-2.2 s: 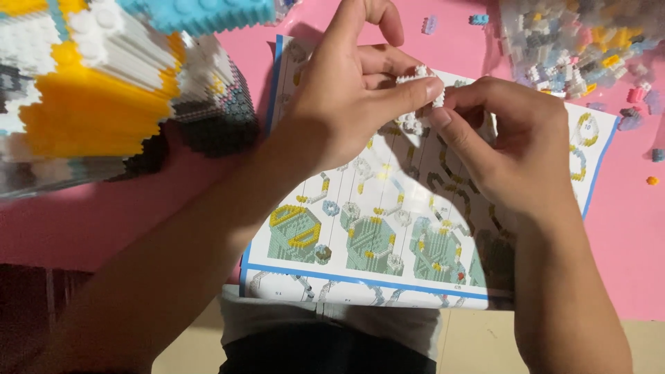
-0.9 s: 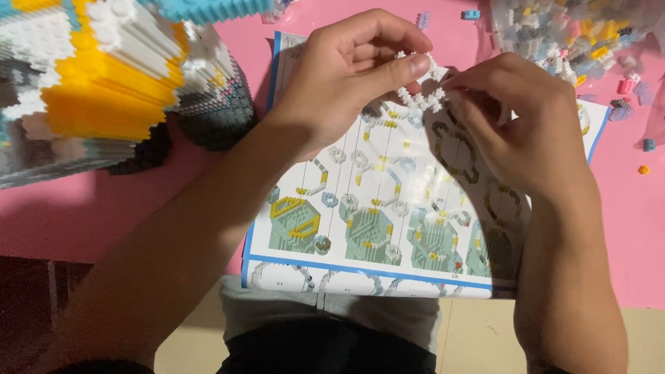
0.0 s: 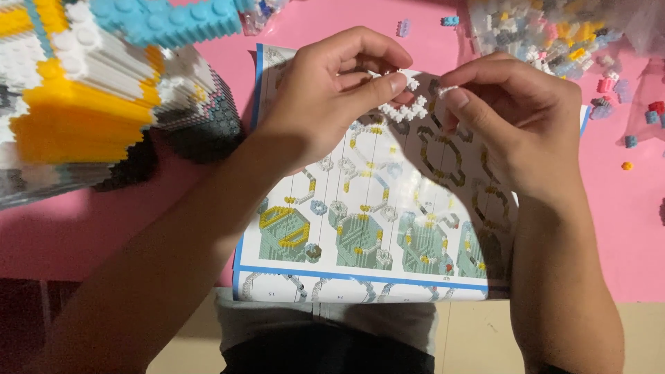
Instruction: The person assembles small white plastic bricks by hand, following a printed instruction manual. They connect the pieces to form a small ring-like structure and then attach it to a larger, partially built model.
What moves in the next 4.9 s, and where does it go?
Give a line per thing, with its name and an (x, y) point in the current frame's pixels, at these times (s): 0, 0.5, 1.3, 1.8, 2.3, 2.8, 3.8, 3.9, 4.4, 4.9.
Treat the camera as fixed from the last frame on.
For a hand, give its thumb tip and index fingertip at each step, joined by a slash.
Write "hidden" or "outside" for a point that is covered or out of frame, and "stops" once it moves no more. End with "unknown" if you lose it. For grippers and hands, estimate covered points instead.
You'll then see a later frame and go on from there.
white brick ring: (400, 96) (404, 105) (407, 104) (395, 89) (410, 74) (407, 78) (402, 83) (402, 82) (403, 84) (407, 86)
small white brick: (445, 92) (455, 79) (449, 91) (441, 99) (430, 100) (419, 99) (413, 104) (412, 103) (410, 103) hidden
left hand: (404, 83)/(407, 66) (404, 91)/(417, 78) (403, 91)/(420, 83) (405, 107)/(436, 63) (411, 108)/(412, 69) (411, 109)/(403, 70) (408, 113)/(405, 69) (407, 113)/(405, 70) (405, 113)/(404, 71) (414, 118)/(407, 96)
right hand: (450, 94)/(447, 82) (452, 82)/(467, 70) (446, 91)/(463, 82) (442, 104)/(459, 92) (432, 106)/(452, 91) (432, 100)/(438, 97) (422, 103)/(430, 103) (421, 104)/(428, 102) (418, 105)/(425, 103) (432, 91)/(424, 104)

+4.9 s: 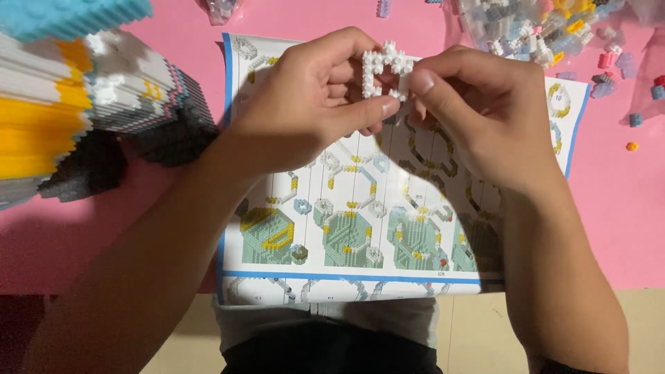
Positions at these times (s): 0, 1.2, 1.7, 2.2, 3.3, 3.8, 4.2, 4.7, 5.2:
white brick ring: (388, 73) (391, 77) (401, 59) (406, 63) (404, 66) (405, 65) (404, 57) (405, 58) (407, 64)
left hand: (396, 107)/(388, 84) (397, 104)/(394, 97) (394, 104)/(390, 93) (396, 106)/(377, 96) (394, 107)/(372, 102) (395, 107)/(382, 100) (396, 98)/(384, 94) (397, 101)/(382, 96) (399, 106)/(384, 101)
right hand: (415, 77)/(409, 91) (401, 104)/(414, 94) (412, 89)/(419, 85) (410, 89)/(420, 91) (409, 90)/(419, 99) (415, 84)/(425, 91) (417, 88)/(418, 85) (415, 84)/(423, 85) (417, 84)/(428, 93)

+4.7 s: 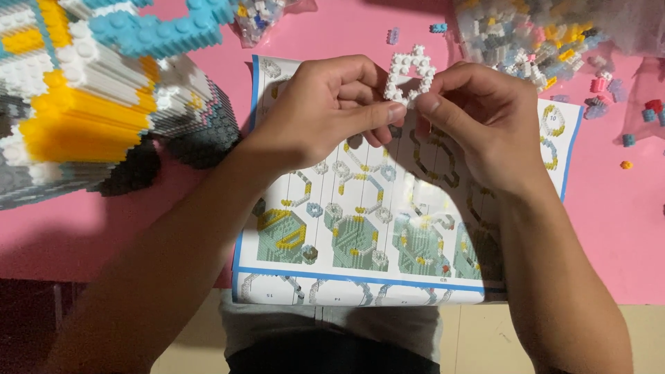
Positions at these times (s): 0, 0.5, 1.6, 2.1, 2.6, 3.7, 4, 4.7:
white brick ring: (410, 77) (412, 82) (410, 95) (407, 102) (407, 106) (423, 71) (423, 69) (408, 40)
left hand: (402, 113)/(390, 109) (405, 118)/(391, 114) (401, 100)/(400, 87) (392, 97)/(386, 104) (387, 85)/(386, 110) (392, 94)/(396, 83) (392, 94)/(395, 86) (376, 70)/(385, 62)
right hand: (419, 100)/(427, 101) (421, 100)/(431, 108) (409, 113)/(426, 125) (414, 109)/(426, 119) (432, 95)/(427, 122) (448, 90)/(453, 104) (447, 86)/(450, 101) (492, 57)/(488, 76)

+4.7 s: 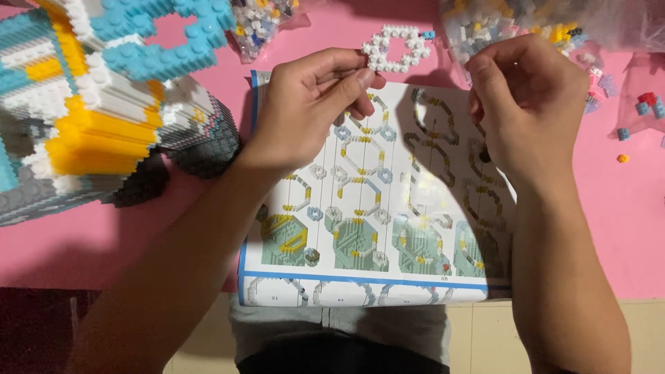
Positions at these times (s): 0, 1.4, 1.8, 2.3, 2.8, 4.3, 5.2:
white brick ring: (396, 49) (403, 56) (414, 66) (416, 65) (409, 72) (399, 83) (407, 92)
left hand: (368, 79)/(376, 71) (377, 84)/(388, 78) (382, 94)/(392, 85) (382, 106)/(385, 62) (385, 99)/(385, 57) (388, 103)/(386, 69) (388, 108)/(389, 78)
right hand: (479, 61)/(476, 78) (446, 75)/(455, 48) (422, 94)/(443, 55) (425, 93)/(448, 60) (421, 91)/(444, 66) (403, 101)/(427, 84) (441, 102)/(435, 91)

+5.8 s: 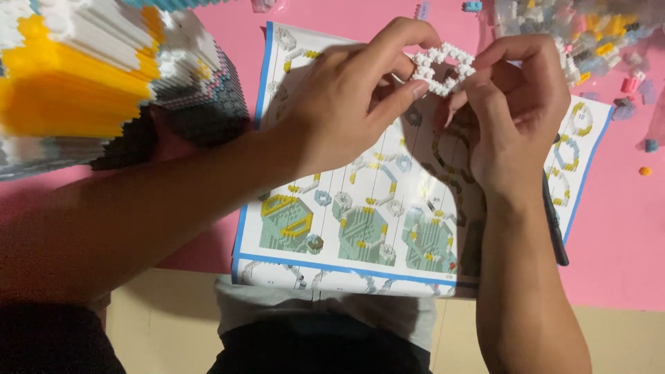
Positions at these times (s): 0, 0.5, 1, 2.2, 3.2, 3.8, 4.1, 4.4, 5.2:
left hand: (424, 88)/(428, 47) (422, 85)/(427, 45) (424, 80)/(430, 36) (424, 80)/(430, 40) (423, 86)/(431, 38) (425, 87)/(435, 40) (428, 79)/(432, 37) (428, 72)/(416, 65) (433, 91)/(420, 61)
right hand: (475, 80)/(482, 71) (475, 74)/(483, 69) (460, 85)/(482, 62) (440, 86)/(484, 63) (442, 88)/(478, 66) (441, 88)/(480, 65) (442, 88)/(480, 64) (427, 99)/(475, 75) (432, 95)/(476, 74)

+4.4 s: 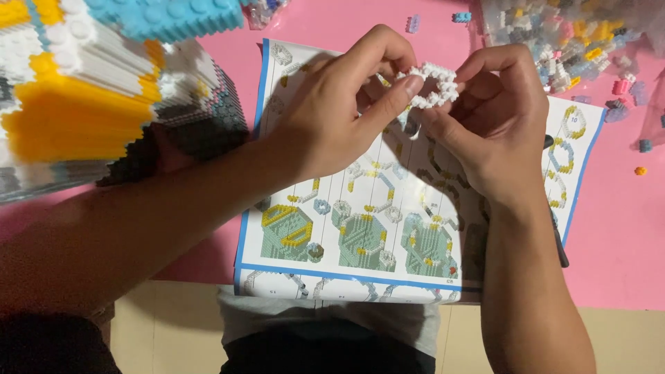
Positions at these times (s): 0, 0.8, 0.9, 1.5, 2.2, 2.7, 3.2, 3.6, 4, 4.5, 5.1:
white brick ring: (430, 86) (430, 81) (434, 76) (435, 68) (431, 65) (434, 63) (436, 62) stops
left hand: (417, 83)/(406, 76) (423, 100)/(410, 71) (422, 100)/(408, 73) (418, 86)/(405, 74) (414, 87)/(399, 81) (415, 90)/(402, 92) (416, 94)/(401, 91) (412, 96)/(402, 83) (415, 89)/(408, 85) (413, 86)/(406, 91) (410, 85)/(409, 93)
right hand: (419, 107)/(465, 83) (424, 103)/(465, 82) (426, 101)/(469, 80) (422, 104)/(460, 86) (435, 86)/(466, 77) (443, 80)/(470, 68) (444, 78)/(474, 67) (447, 80)/(471, 68) (472, 72)/(472, 66) (491, 71)/(472, 66) (470, 71)/(476, 70)

